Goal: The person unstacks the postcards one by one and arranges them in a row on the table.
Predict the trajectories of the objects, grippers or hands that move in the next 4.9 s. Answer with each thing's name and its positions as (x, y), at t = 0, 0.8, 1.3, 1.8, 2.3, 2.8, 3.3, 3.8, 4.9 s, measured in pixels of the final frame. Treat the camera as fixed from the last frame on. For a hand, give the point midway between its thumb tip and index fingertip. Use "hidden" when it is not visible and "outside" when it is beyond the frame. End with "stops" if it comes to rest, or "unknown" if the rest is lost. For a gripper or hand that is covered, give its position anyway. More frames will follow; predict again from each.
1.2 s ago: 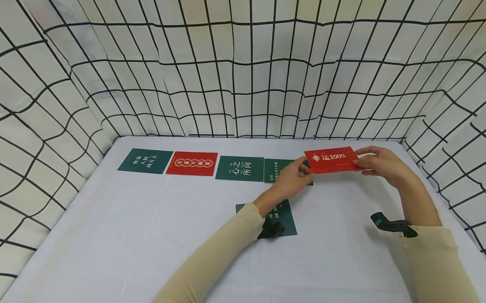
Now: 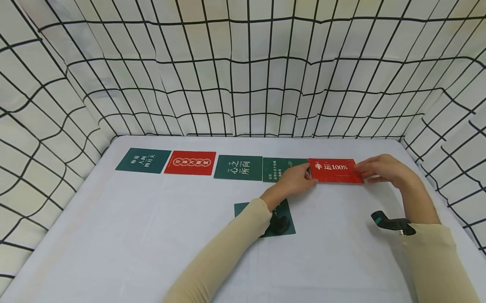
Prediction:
left hand: (303, 173) (303, 174) (303, 173) (306, 175) (299, 180) (289, 186) (281, 189) (271, 191) (259, 198)
right hand: (345, 167) (346, 167) (347, 163) (341, 160) (334, 159) (324, 160) (315, 163) (303, 169) (282, 186)

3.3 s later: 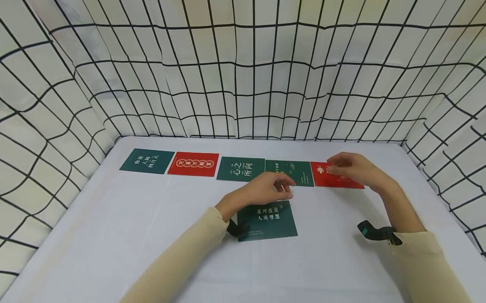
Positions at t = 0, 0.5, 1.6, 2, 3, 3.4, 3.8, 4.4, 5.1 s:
left hand: (283, 191) (274, 193) (262, 200) (257, 203) (248, 213) (249, 214) (250, 216) (249, 217) (251, 207)
right hand: (317, 165) (305, 171) (285, 188) (277, 195) (265, 218) (265, 220) (265, 220) (268, 219) (270, 202)

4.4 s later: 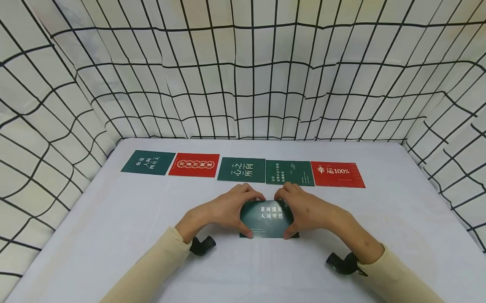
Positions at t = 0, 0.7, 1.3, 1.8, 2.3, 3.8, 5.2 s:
green postcard with 星河滚烫 人间理想 text: (268, 219) (270, 213) (273, 199) (274, 189) (275, 178) (278, 167) (299, 151)
left hand: (250, 217) (252, 207) (254, 190) (254, 181) (253, 171) (253, 160) (263, 153)
right hand: (268, 219) (270, 202) (275, 185) (278, 175) (281, 164) (288, 158) (309, 145)

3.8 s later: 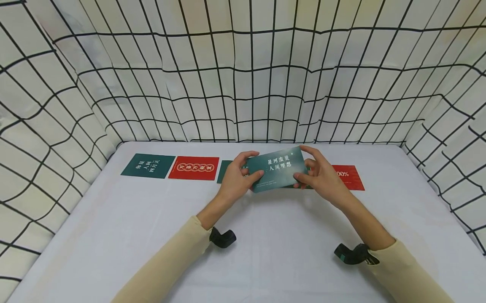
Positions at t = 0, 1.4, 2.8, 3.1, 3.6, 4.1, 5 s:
green postcard with 星河滚烫 人间理想 text: (277, 169) (298, 153) (318, 145) (322, 146) (327, 146) (336, 147) (344, 151)
left hand: (252, 163) (262, 156) (284, 156) (288, 155) (293, 156) (302, 158) (311, 161)
right hand: (287, 160) (308, 147) (330, 140) (333, 140) (338, 141) (345, 142) (354, 145)

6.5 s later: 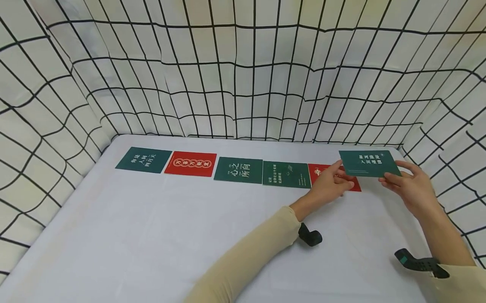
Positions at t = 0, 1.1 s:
green postcard with 星河滚烫 人间理想 text: (369, 163) (387, 170)
left hand: (338, 171) (360, 181)
right hand: (379, 164) (399, 175)

